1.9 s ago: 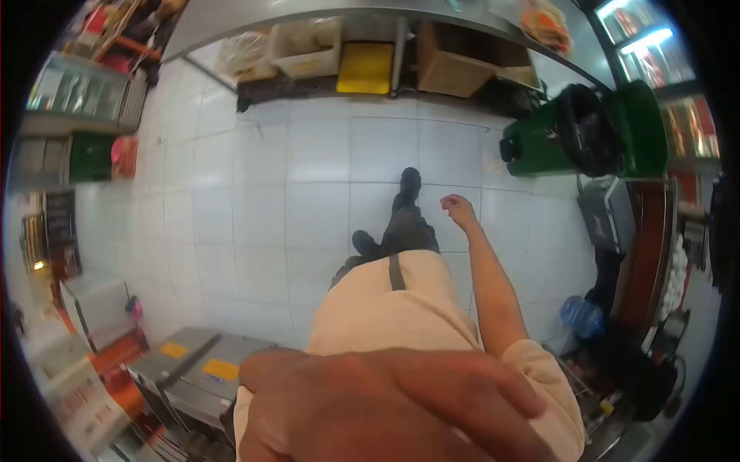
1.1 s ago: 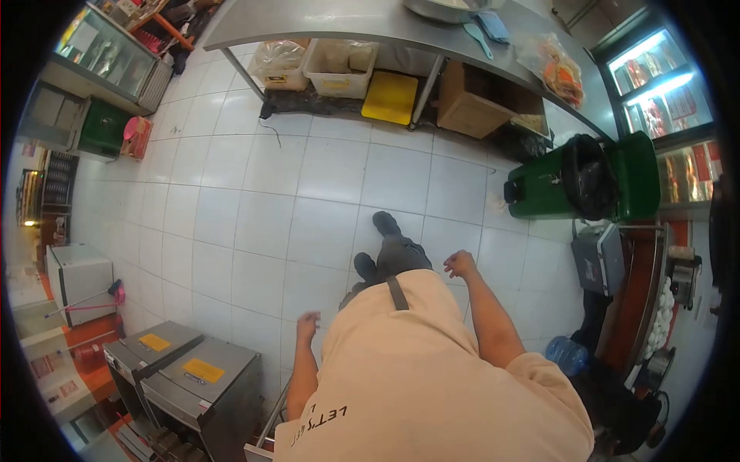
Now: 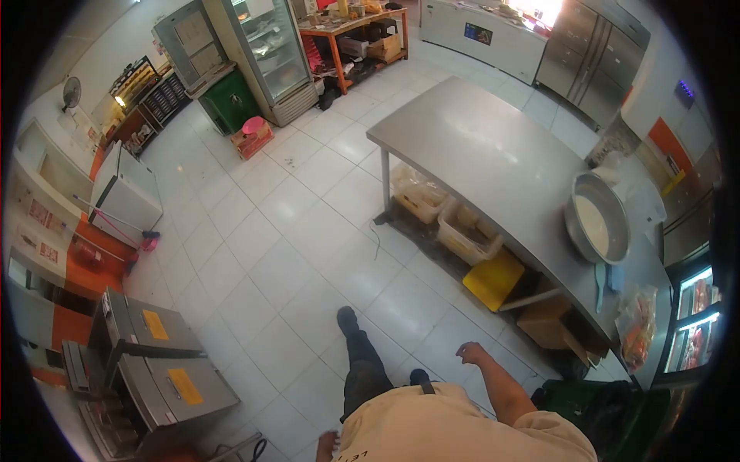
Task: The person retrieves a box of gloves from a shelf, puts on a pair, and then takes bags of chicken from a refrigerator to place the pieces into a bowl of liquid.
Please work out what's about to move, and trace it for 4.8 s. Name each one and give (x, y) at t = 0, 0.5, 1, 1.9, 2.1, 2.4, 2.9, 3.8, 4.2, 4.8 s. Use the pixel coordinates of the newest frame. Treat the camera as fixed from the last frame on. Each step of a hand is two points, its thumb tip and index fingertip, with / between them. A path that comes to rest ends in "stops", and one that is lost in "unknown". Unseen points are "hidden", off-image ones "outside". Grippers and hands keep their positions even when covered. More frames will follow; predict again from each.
left hand: (335, 429)/(337, 432) (261, 300)/(264, 304) (272, 214)/(273, 219) (270, 114)/(271, 114) (285, 97)/(287, 97) (320, 79)/(322, 80) (332, 62)/(333, 64) (372, 42)/(371, 44) (367, 45)/(365, 46) (357, 45)/(355, 43)
right hand: (459, 359)/(457, 356) (389, 274)/(390, 268) (344, 139)/(346, 137) (359, 127)/(360, 132) (359, 130)/(361, 134) (373, 108)/(374, 113) (399, 57)/(399, 61) (401, 44)/(398, 46) (385, 56)/(384, 58) (380, 57)/(379, 58)

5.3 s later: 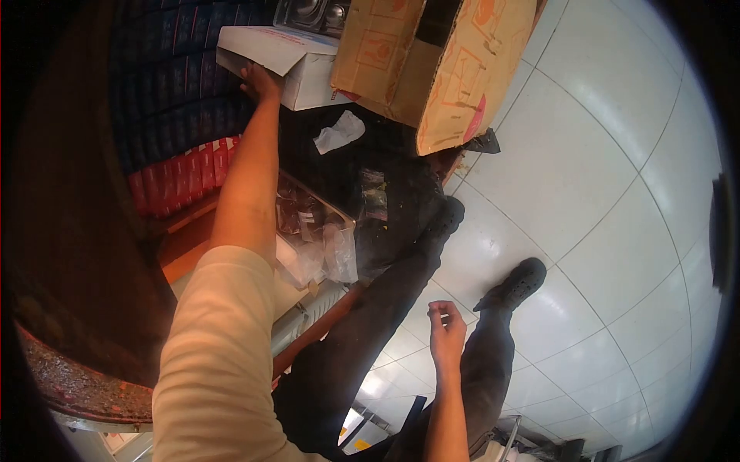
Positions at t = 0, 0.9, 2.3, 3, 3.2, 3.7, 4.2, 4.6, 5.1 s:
white cardboard carton: (289, 64) (287, 68) (323, 159) (327, 152) (334, 150) (332, 147) (326, 149) (324, 146) (327, 160)
left hand: (277, 67)/(259, 58) (267, 65)/(260, 83) (318, 214)/(320, 217) (328, 198)/(299, 180) (340, 213)/(317, 210) (350, 219)/(357, 212) (327, 248)/(318, 227) (340, 217)/(332, 204) (355, 257)/(355, 256)
right hand: (434, 307)/(433, 307) (433, 313)/(431, 312) (351, 192)/(381, 211) (364, 200)/(384, 205) (359, 228)/(379, 212) (362, 210)/(387, 202) (382, 209)/(399, 199) (378, 213)/(402, 196) (358, 231)/(401, 206)

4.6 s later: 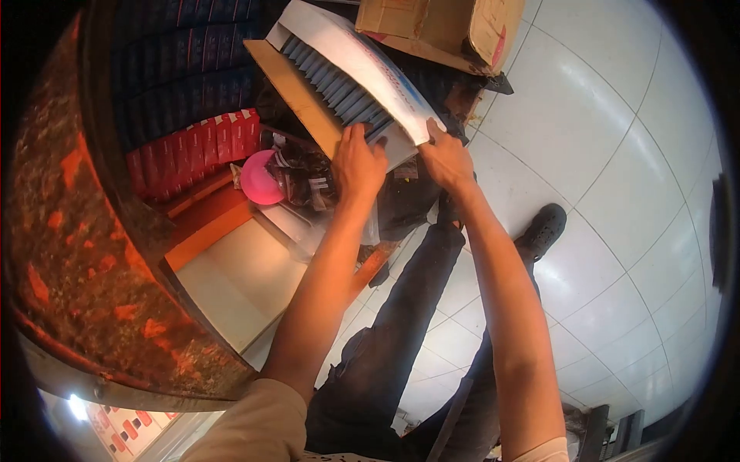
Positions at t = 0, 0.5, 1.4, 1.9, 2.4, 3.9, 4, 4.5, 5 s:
small blue glove box: hidden hidden hidden (373, 153) (341, 322) outside outside outside outside
left hand: (376, 143)/(367, 131) (401, 176)/(399, 178) (382, 154)/(379, 146) (379, 157)/(372, 153) (314, 361)/(309, 360) outside outside outside outside
right hand: (416, 137)/(433, 126) (402, 147)/(437, 132) (408, 138)/(425, 141) (551, 295)/(544, 295) (550, 426)/(544, 409) outside outside outside outside

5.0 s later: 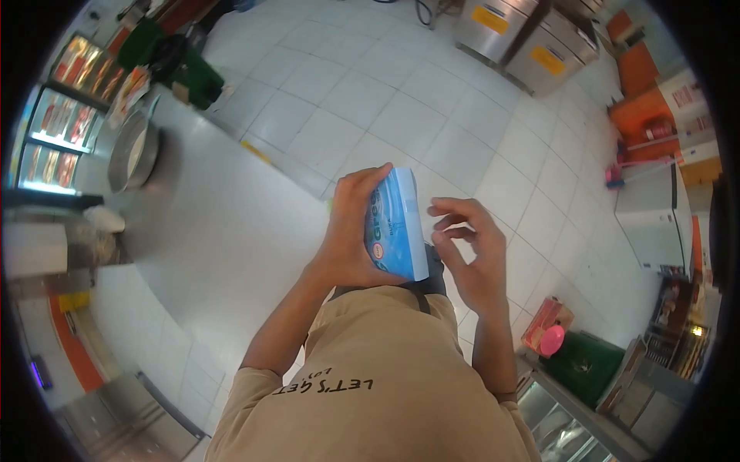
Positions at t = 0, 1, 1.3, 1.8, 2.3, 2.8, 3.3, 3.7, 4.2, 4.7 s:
small blue glove box: (393, 225) (393, 28) (327, 13) (301, 17) outside outside (205, 7) (182, 24) (173, 42) (165, 46)
blue cardboard box flap: hidden hidden hidden hidden hidden (308, 6) (242, 16) (219, 28) outside (168, 68)
left hand: (408, 271)/(386, 166) (425, 44)/outside (361, 20)/outside (329, 13)/outside outside outside (203, 6)/(207, 15) (177, 24)/(183, 32) (164, 46)/(170, 50) (156, 48)/(166, 55)
right hand: (438, 239)/(436, 211) (418, 22)/(440, 29) (351, 5)/(377, 9) (319, 9)/(329, 16) outside outside outside (184, 13)/(193, 9) outside (165, 41)/(167, 43)

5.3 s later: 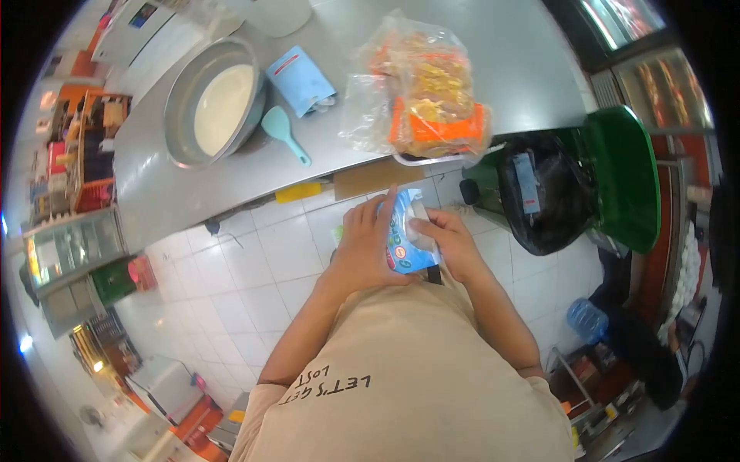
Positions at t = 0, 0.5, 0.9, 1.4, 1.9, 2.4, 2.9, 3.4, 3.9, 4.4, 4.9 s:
small blue glove box: (397, 233) (276, 282) (237, 331) (232, 337) (181, 271) (158, 230) (136, 225) (134, 230) (132, 233) (134, 234) (130, 238)
left hand: (415, 277)/(392, 190) (307, 295)/(254, 255) (262, 337)/(216, 316) (254, 341)/(213, 324) (204, 278)/(166, 260) (180, 237)/(145, 218) (154, 238)/(133, 211) (150, 242)/(130, 218) (145, 247)/(121, 221) (146, 250)/(129, 231) (144, 250)/(120, 232)
right hand: (413, 223)/(403, 221) (287, 282)/(291, 263) (239, 322)/(235, 315) (235, 331)/(226, 323) (181, 264)/(179, 260) (156, 224)/(159, 218) (133, 221)/(132, 217) (134, 228)/(135, 220) (122, 226)/(128, 221) (110, 231)/(115, 228) (121, 235)/(117, 229)

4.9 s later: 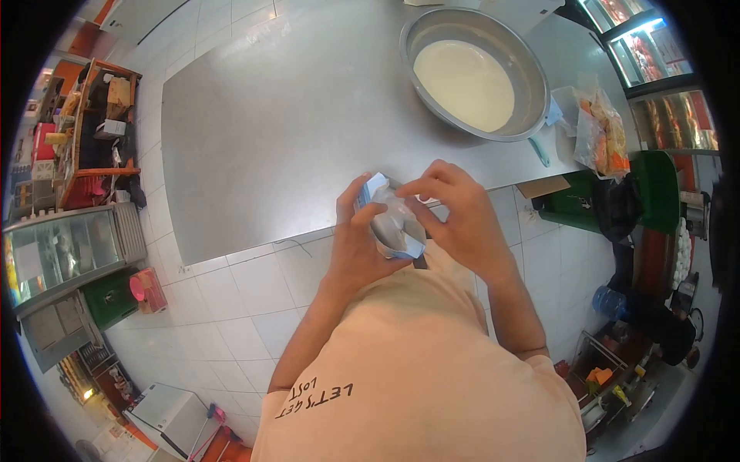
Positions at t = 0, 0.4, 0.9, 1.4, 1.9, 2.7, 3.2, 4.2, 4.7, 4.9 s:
small blue glove box: (390, 219) (383, 216) (372, 233) (371, 247) (366, 254) (364, 249) (397, 260) (408, 256) stops
left hand: (409, 245)/(387, 201) (408, 248)/(387, 194) (392, 258)/(382, 195) (387, 269)/(364, 202) (381, 280)/(366, 209) (385, 268)/(346, 209) (407, 285)/(399, 215) (416, 285)/(407, 204) (411, 287)/(391, 207) (408, 286)/(390, 205)
right hand: (416, 206)/(408, 191) (410, 221)/(392, 210) (398, 229)/(384, 219) (384, 234)/(381, 230) (383, 228)/(376, 217) (365, 235)/(358, 225) (399, 246)/(388, 244) (421, 245)/(414, 236) stops

